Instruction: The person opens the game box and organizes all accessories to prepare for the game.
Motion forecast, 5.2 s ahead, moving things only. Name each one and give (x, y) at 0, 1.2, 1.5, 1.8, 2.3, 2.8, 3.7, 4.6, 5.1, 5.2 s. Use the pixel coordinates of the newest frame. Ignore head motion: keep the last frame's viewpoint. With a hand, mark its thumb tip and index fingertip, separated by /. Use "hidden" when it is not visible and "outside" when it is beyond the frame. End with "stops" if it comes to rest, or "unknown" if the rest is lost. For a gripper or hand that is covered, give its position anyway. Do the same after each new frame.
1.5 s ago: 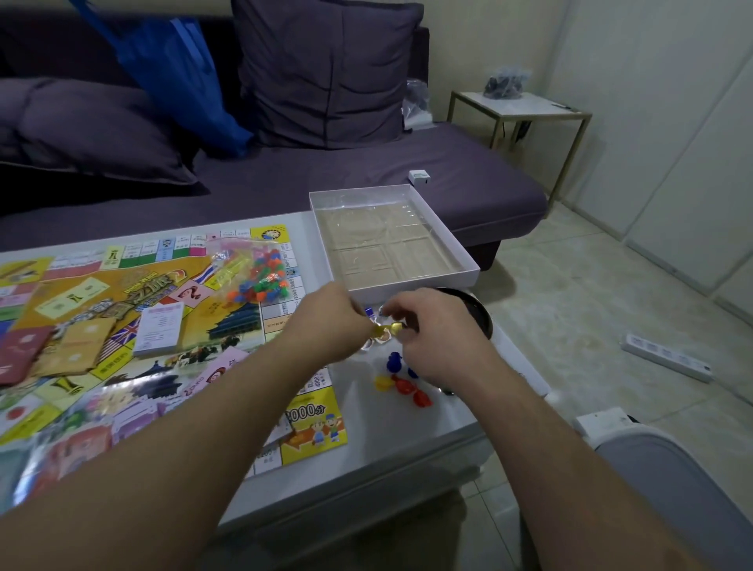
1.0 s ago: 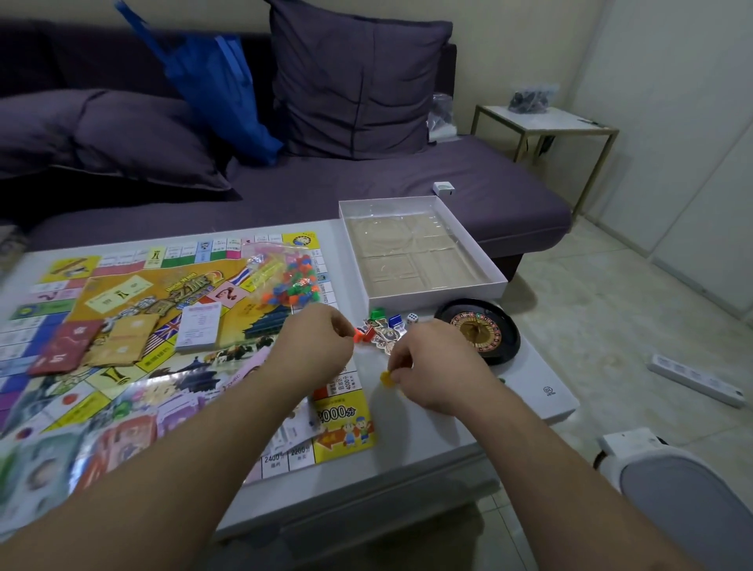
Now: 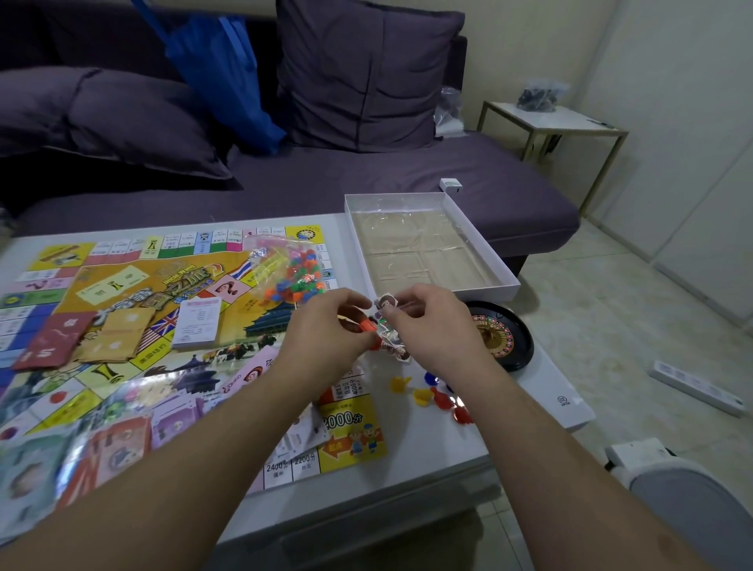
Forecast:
character standee with red base: (385, 318) (385, 341) (377, 330) (369, 326) (373, 340) stops
left hand: (374, 331)/(373, 305) (345, 324)/(350, 295) (380, 333)/(387, 316) (371, 331)/(370, 322) (376, 346)/(376, 333) (371, 347)/(370, 333) (371, 341)/(372, 328) (364, 345)/(368, 333) stops
right hand: (388, 302)/(388, 306) (397, 352)/(395, 343) (392, 332)/(384, 324) (425, 329)/(401, 310) (388, 343)/(396, 328) (395, 345)/(408, 336) (401, 316)/(389, 312) (417, 348)/(399, 335) (403, 345)/(414, 327) (407, 347)/(416, 322)

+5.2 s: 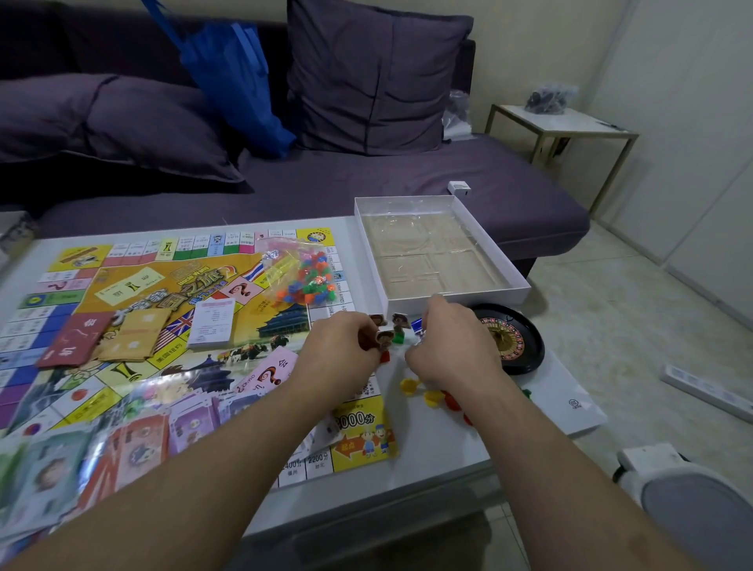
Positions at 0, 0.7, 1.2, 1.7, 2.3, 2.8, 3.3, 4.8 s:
character standee with blue base: (416, 330) (434, 323) (405, 344) stops
clear zip bag for small colorful pieces: (300, 273) (300, 273) (300, 273) (300, 273) (300, 273) (300, 273) (299, 261) (175, 291)
bunch of small colorful plastic pieces: (309, 284) (309, 284) (309, 284) (309, 284) (309, 284) (309, 284) hidden (191, 331)
left hand: (377, 346)/(380, 336) (379, 345)/(382, 335) (377, 346)/(382, 336) (381, 340)/(383, 327) (350, 338)/(360, 321) (204, 309)/(222, 305) (141, 308)/(158, 296) (65, 329)/(43, 300)
right hand: (419, 349)/(428, 324) (451, 322)/(437, 303) (441, 342)/(412, 324) (450, 347)/(430, 334) (438, 320)/(415, 300) (305, 306)/(288, 294) (298, 287)/(283, 289) (138, 264)/(119, 279)

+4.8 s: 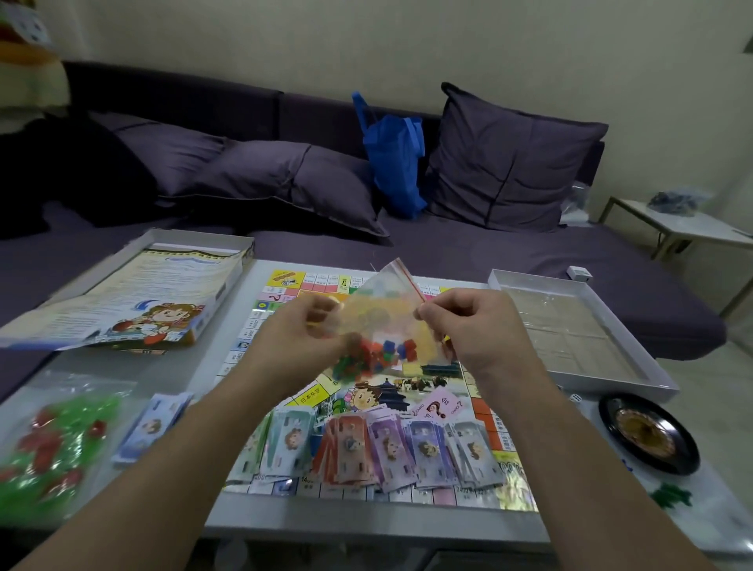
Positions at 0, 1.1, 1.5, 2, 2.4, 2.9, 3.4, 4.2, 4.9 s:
clear zip bag for small colorful pieces: (384, 324) (391, 330) (404, 313) (400, 335) (395, 346) (387, 296) (477, 317) (494, 343) (488, 341)
bunch of small colorful plastic pieces: (376, 356) (387, 360) (409, 361) (403, 377) (394, 404) (406, 340) (507, 335) (496, 352) (480, 357)
left hand: (358, 339)/(340, 316) (347, 297)/(352, 315) (432, 355)/(377, 274) (403, 336)/(367, 328) (404, 331)/(364, 306) (379, 292)/(338, 283) (431, 328)/(431, 311) (451, 380)/(440, 347) (451, 376)/(452, 343)
right hand: (421, 307)/(416, 317) (438, 287)/(441, 307) (435, 277)/(445, 288) (456, 302)/(429, 321) (457, 295)/(446, 314) (434, 311)/(385, 344) (513, 316)/(511, 316) (528, 325)/(530, 292) (522, 306)/(514, 300)

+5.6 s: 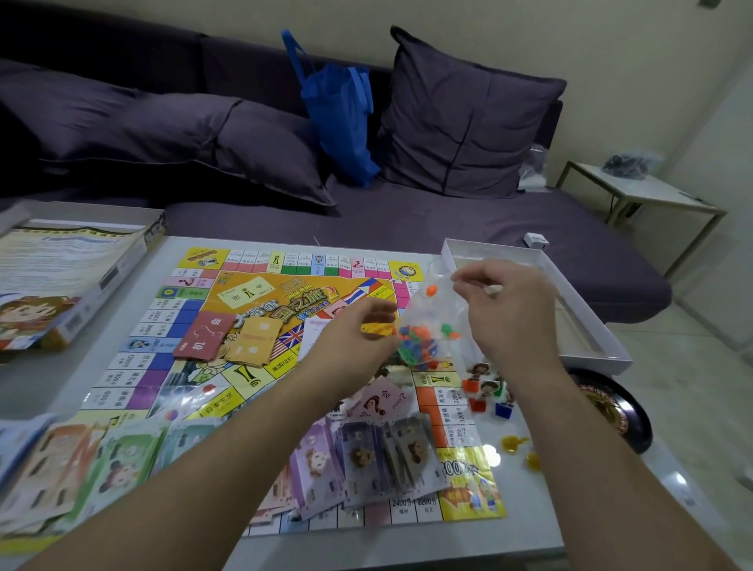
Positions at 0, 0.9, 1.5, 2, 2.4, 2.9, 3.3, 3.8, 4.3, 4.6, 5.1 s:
clear zip bag for small colorful pieces: (432, 320) (427, 314) (426, 314) (426, 305) (430, 296) (429, 292) (429, 289) (406, 283) (333, 297) (265, 322) (97, 388)
left hand: (397, 333)/(398, 302) (431, 278)/(428, 280) (434, 282)/(434, 281) (420, 275)/(424, 276) (415, 268)/(416, 268) (417, 263)/(417, 261) (415, 262)/(414, 260) (375, 301)/(379, 311) (277, 328)/(281, 330) (195, 336)/(195, 351) outside
right hand: (461, 282)/(454, 278) (453, 277)/(452, 260) (449, 278)/(444, 279) (478, 248)/(464, 256) (470, 296)/(475, 291) (474, 298)/(469, 297) (475, 294)/(464, 299) (458, 284)/(446, 299) (354, 342)/(357, 344) (271, 371)/(271, 380) (43, 440)/(37, 435)

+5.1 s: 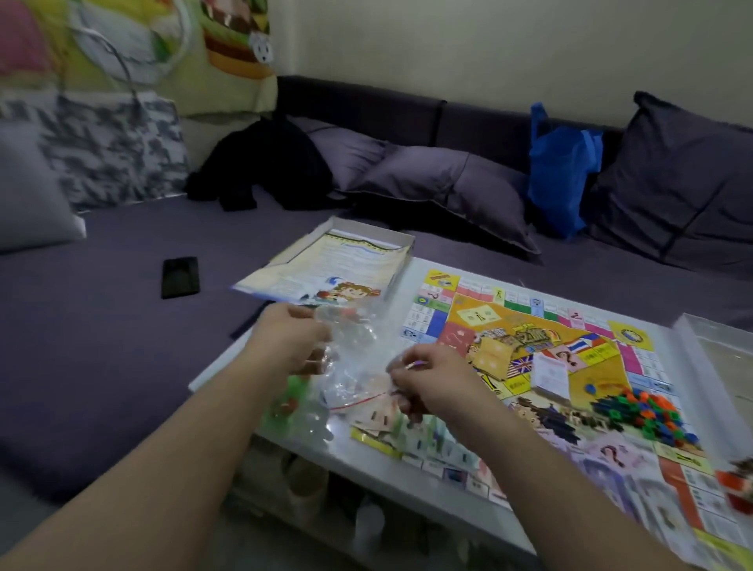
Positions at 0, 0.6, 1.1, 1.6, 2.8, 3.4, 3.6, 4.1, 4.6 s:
clear zip bag for small colorful pieces: (353, 356) (308, 356) (283, 357) stops
small green plastic piece: hidden hidden hidden hidden (601, 398) (604, 395) (606, 398) (610, 395) (617, 382)
left hand: (331, 335)/(324, 328) (272, 329)/(245, 297) (446, 343)/(461, 345) (598, 397)/(613, 398) (601, 403)/(601, 397) (606, 403)/(601, 391) (608, 406)/(602, 395) (620, 404)/(602, 395) (627, 395)/(607, 387)
right hand: (400, 379)/(395, 375) (317, 361)/(309, 341) (472, 366)/(461, 353) (643, 430)/(620, 404) (689, 423)/(684, 406) (680, 407)/(670, 395) (675, 403)/(669, 398) (634, 390)/(638, 380) (636, 390)/(631, 382)

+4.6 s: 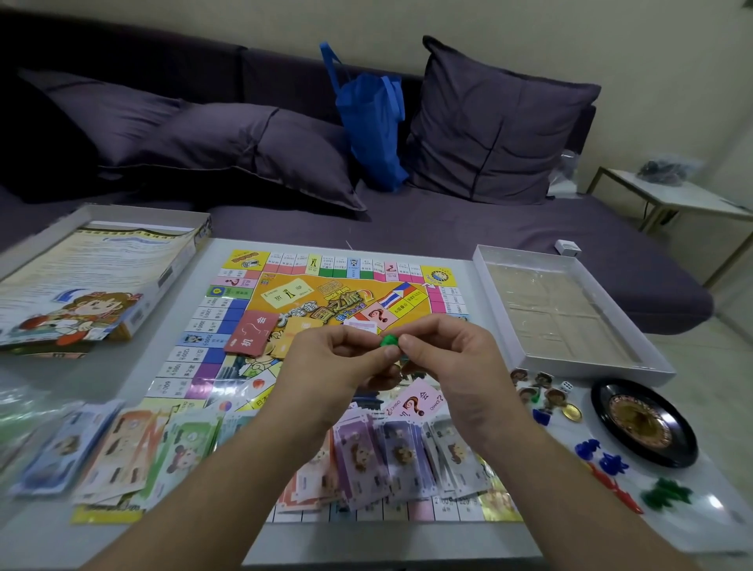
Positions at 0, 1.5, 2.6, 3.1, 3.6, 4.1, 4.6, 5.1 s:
small green plastic piece: (386, 343) (391, 358) (398, 352) (396, 348) (379, 337) (367, 341) (355, 351) (361, 346)
small green plastic piece: hidden hidden hidden hidden (441, 327) (392, 336) (361, 349) hidden
left hand: (394, 355)/(381, 350) (394, 356)/(399, 369) (394, 346)/(400, 356) (392, 351)/(396, 355) (382, 346)/(381, 345) (369, 350)/(374, 344) (346, 351)/(358, 352) (357, 348)/(366, 352)
right hand: (405, 345)/(399, 338) (400, 359)/(399, 348) (502, 329)/(474, 315) (460, 346)/(443, 328) (443, 334)/(436, 323) (396, 346)/(388, 331) (365, 353)/(345, 337) (370, 341)/(365, 338)

